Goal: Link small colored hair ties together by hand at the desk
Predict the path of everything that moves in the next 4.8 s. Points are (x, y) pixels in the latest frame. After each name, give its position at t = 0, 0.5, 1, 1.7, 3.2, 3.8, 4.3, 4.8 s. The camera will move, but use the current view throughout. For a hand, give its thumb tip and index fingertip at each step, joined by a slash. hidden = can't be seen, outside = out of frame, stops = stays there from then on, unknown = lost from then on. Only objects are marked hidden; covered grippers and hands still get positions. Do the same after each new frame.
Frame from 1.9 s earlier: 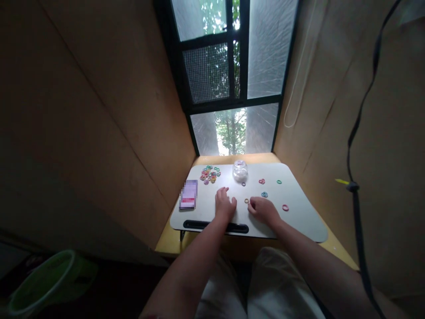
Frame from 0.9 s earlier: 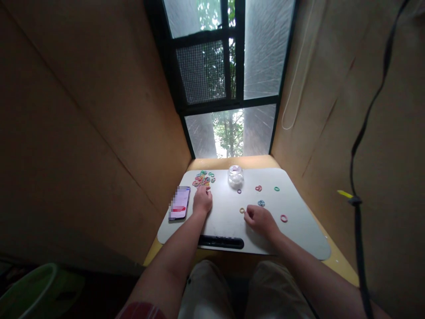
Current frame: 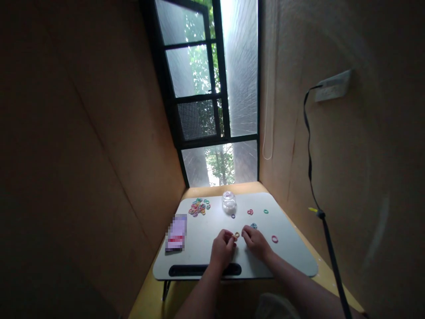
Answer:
orange hair tie: (236, 237) (236, 240) (237, 243) stops
left hand: (234, 237)/(233, 238) (233, 242)/(234, 240) (234, 245)/(237, 244) (233, 248)/(237, 248) (236, 246)/(239, 248) (238, 244)/(239, 249) (238, 243)/(238, 250) (236, 241)/(237, 248)
right hand: (243, 232)/(243, 240) (237, 241)/(235, 241) (239, 244)/(241, 248) (240, 246)/(243, 250) stops

